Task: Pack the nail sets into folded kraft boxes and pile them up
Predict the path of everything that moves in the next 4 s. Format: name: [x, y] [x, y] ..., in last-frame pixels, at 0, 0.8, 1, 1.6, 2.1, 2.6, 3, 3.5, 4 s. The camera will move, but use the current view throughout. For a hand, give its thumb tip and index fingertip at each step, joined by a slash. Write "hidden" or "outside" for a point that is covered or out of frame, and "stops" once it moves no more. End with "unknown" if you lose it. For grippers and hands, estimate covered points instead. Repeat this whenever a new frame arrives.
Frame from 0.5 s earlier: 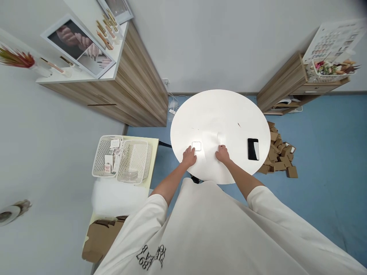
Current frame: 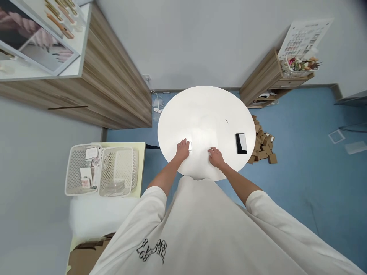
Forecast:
small square nail set case: [188, 145] [204, 149] [207, 149] [207, 148] stops
translucent bubble wrap sheet: [201, 148] [203, 144] [204, 144] [205, 143] [206, 143] [205, 137] stops
left hand: [186, 151]/[189, 144] [203, 153]/[205, 147] [206, 154]/[208, 148] [207, 152]/[209, 146] [200, 151]/[200, 147] [202, 151]/[202, 148] [199, 146]/[200, 144] [203, 152]/[206, 146] [202, 152]/[206, 147]
right hand: [211, 156]/[209, 151] [215, 160]/[212, 157] [215, 160]/[212, 158] [216, 160]/[212, 157] [216, 157]/[213, 156] [213, 146]/[212, 146] [211, 146]/[211, 146] [212, 145]/[211, 145] [213, 148]/[210, 146]

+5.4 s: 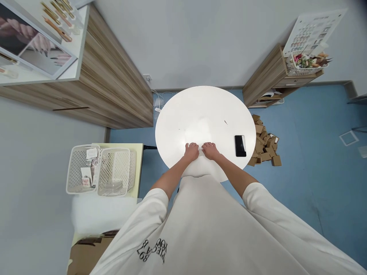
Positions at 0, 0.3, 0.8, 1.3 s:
translucent bubble wrap sheet: [200, 139] [200, 139] [200, 142] [200, 151]
left hand: [198, 152]/[199, 148] [197, 157]/[199, 147] [196, 157]/[199, 146] [199, 159]/[197, 156]

